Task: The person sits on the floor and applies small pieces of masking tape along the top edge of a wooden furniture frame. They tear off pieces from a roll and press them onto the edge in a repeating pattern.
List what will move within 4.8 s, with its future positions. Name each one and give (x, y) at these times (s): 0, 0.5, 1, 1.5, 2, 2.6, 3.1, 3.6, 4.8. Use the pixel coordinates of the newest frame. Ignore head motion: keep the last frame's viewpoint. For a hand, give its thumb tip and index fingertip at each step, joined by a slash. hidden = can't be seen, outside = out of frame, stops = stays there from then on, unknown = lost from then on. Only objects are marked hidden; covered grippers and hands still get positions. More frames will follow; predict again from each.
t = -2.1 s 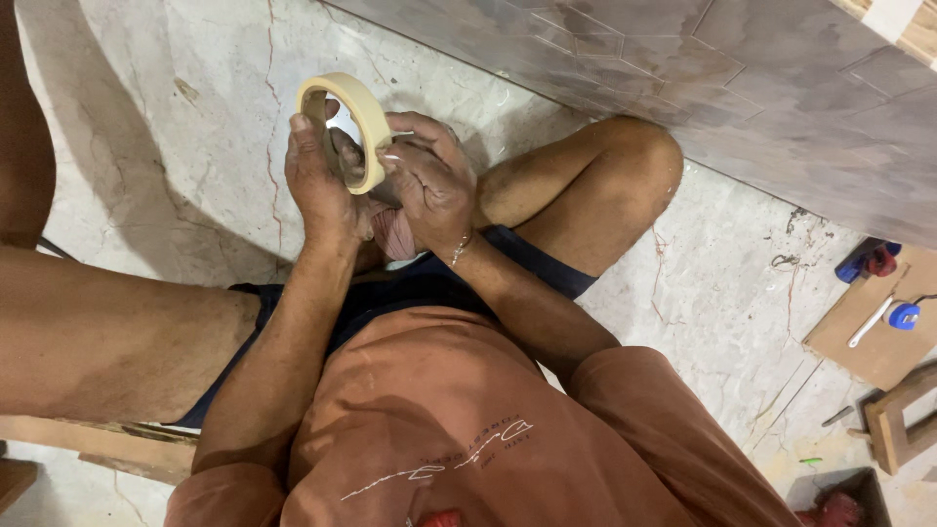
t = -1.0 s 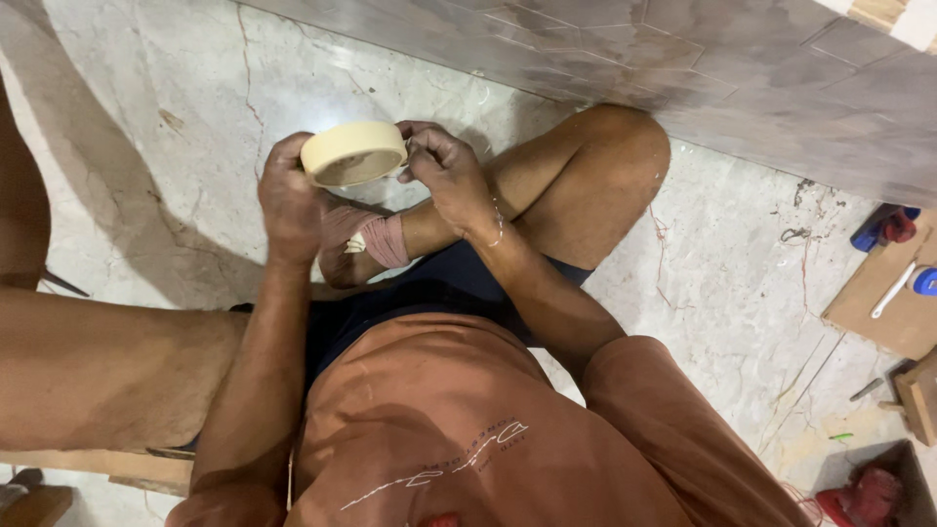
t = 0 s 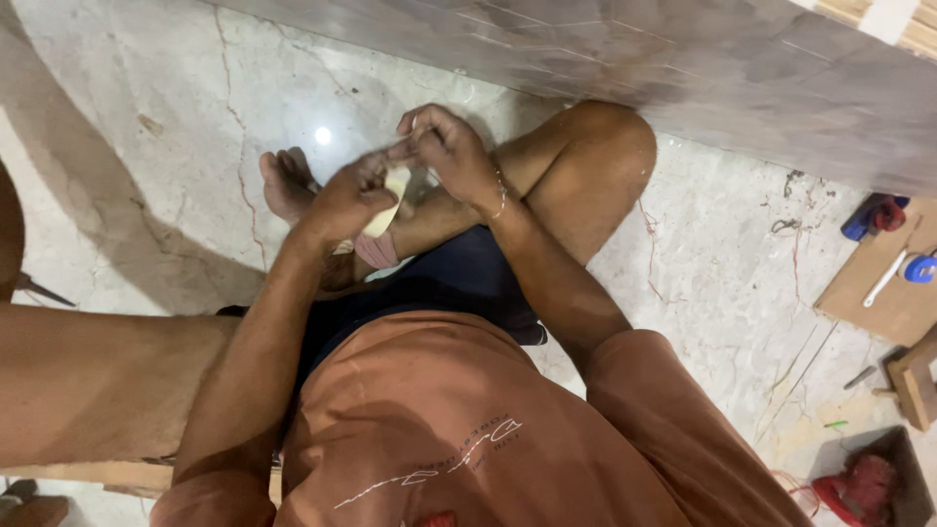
roll of masking tape: (385, 202) (388, 171) (388, 177) (388, 163) (422, 112) (422, 106) (404, 117) (406, 134) (368, 177)
left hand: (400, 197)/(404, 145) (399, 182)/(383, 126) (405, 181)/(392, 134) (415, 118)/(412, 115) (443, 56)/(446, 60) (444, 42)/(448, 49) (420, 64)/(434, 76) (416, 28)/(426, 36) (357, 123)/(369, 124)
right hand: (421, 129)/(417, 136) (405, 164)/(404, 150) (410, 127)/(412, 126) (452, 83)/(437, 73) (436, 59)/(423, 42) (439, 49)/(425, 33) (437, 52)/(440, 29) (468, 36)/(436, 13) (395, 28)/(396, 28)

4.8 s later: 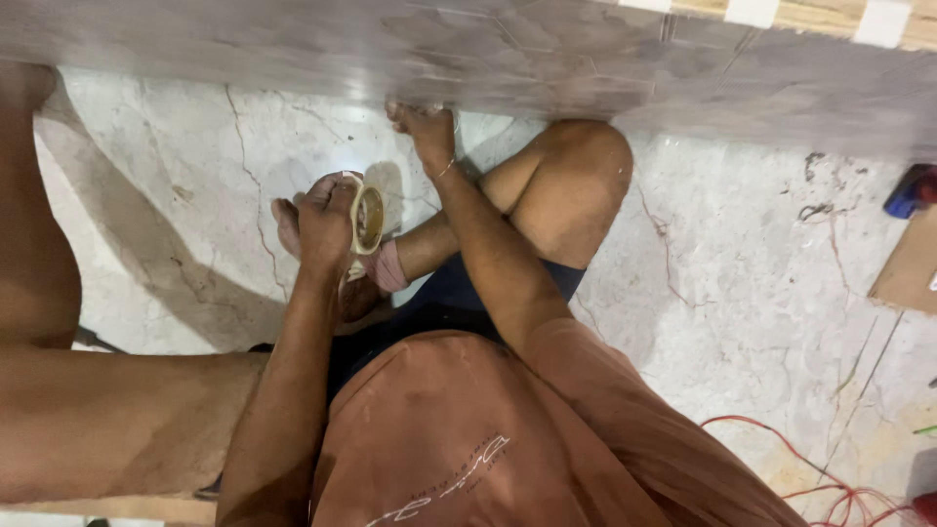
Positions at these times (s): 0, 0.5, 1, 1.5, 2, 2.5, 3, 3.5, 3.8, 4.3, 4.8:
roll of masking tape: (366, 218) (360, 193) (371, 177) (370, 157) (368, 152) (362, 168) (350, 190) (338, 213) (335, 215) (358, 196) (353, 198)
left hand: (349, 172)/(362, 170) (359, 136)/(357, 130) (382, 125)/(391, 139) (370, 85)/(389, 101) (377, 98)/(391, 106) (375, 106)/(383, 122) (364, 133)/(357, 135) (324, 182)/(330, 177) (324, 180)/(333, 179) (357, 147)/(355, 139) (332, 146)/(346, 143)
right hand: (376, 84)/(379, 83) (352, 141)/(345, 137) (377, 94)/(366, 101) (380, 65)/(365, 59) (371, 100)/(360, 57) (387, 91)/(372, 77) (406, 80)/(385, 53) (365, 84)/(360, 72) (366, 71)/(365, 67) (341, 147)/(333, 135) (340, 124)/(339, 102)

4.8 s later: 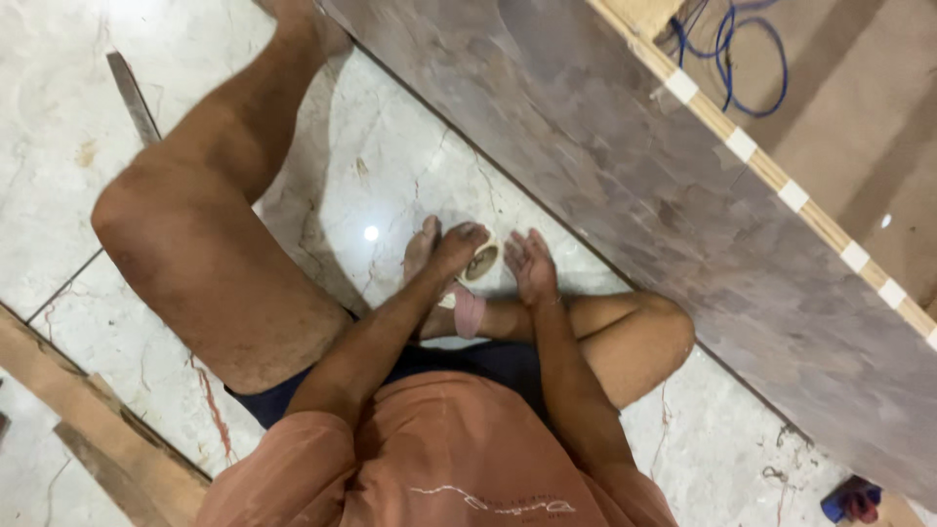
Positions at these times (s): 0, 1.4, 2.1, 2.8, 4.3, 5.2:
roll of masking tape: (480, 261) (452, 263) (443, 249) (447, 251) (467, 245) (504, 220)
left hand: (499, 221)/(502, 224) (462, 218)/(474, 218) (459, 218)/(467, 208) (454, 217)/(459, 213) (498, 213)/(497, 218) (533, 190)/(533, 194)
right hand: (528, 214)/(525, 199) (514, 189)/(490, 186) (468, 119)/(445, 113) (513, 152)/(498, 142) (516, 185)/(505, 186) (532, 186)/(527, 179)

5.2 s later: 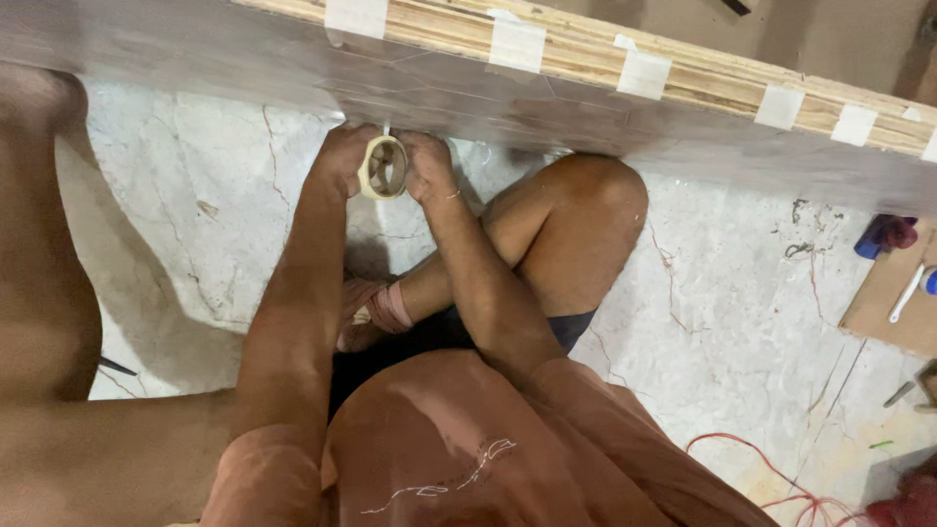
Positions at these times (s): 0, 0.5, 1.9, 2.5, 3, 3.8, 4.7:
roll of masking tape: (384, 167) (383, 166) (370, 181) (339, 201) (335, 240) (322, 246) (359, 209)
left hand: (392, 114)/(397, 117) (388, 107)/(393, 112) (393, 124)/(396, 132) (309, 154)/(319, 154) (311, 189)/(323, 193) (327, 205)/(326, 195) (358, 163)/(364, 156)
right hand: (387, 110)/(378, 105) (395, 117)/(388, 104) (393, 104)/(393, 88) (398, 100)/(394, 88) (403, 101)/(388, 79) (307, 219)/(307, 207) (356, 137)/(351, 138)

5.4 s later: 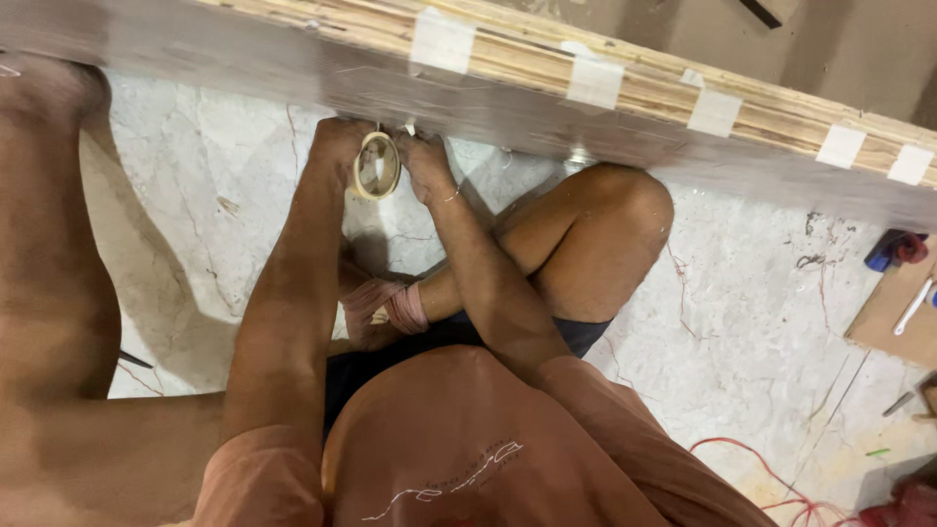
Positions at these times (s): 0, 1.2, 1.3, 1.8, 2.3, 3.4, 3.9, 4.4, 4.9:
roll of masking tape: (376, 165) (367, 170) (374, 169) (350, 185) (353, 201) (339, 186) (342, 161) (343, 157) (340, 173)
left hand: (394, 108)/(392, 113) (373, 118)/(375, 124) (376, 111)/(381, 118) (340, 127)/(347, 118) (342, 145)/(350, 138) (356, 127)/(363, 126) (351, 104)/(357, 113) (360, 89)/(358, 102) (355, 115)/(359, 122)
right hand: (381, 109)/(375, 90) (380, 106)/(368, 89) (385, 108)/(372, 89) (393, 113)/(376, 86) (365, 121)/(350, 114) (344, 100)/(327, 105) (341, 98)/(329, 80) (332, 91)/(332, 68) (331, 95)/(334, 81)

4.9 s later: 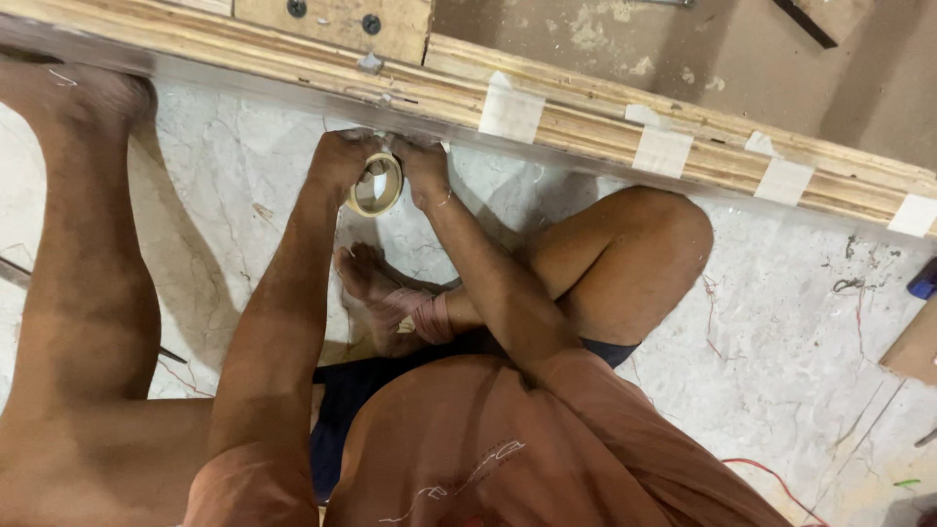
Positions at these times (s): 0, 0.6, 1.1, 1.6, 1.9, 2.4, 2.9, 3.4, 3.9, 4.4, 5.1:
roll of masking tape: (375, 184) (374, 172) (373, 170) (368, 171) (371, 171) (372, 170) (371, 172) (367, 185) (378, 161) (318, 241) (322, 254)
left hand: (392, 128)/(395, 134) (393, 112)/(401, 125) (383, 115)/(393, 121) (385, 110)/(398, 117) (380, 109)/(391, 112) (382, 112)/(386, 119) (382, 113)/(390, 123) (397, 127)/(398, 135) (371, 113)/(369, 115) (297, 194)/(309, 191) (298, 204)/(309, 199)
right hand: (371, 109)/(373, 94) (394, 99)/(393, 81) (397, 101)/(383, 80) (404, 87)/(400, 73) (405, 96)/(389, 76) (392, 116)/(377, 89) (390, 112)/(376, 89) (388, 120)/(376, 88) (392, 111)/(381, 81) (413, 123)/(393, 117) (376, 172)/(379, 138)

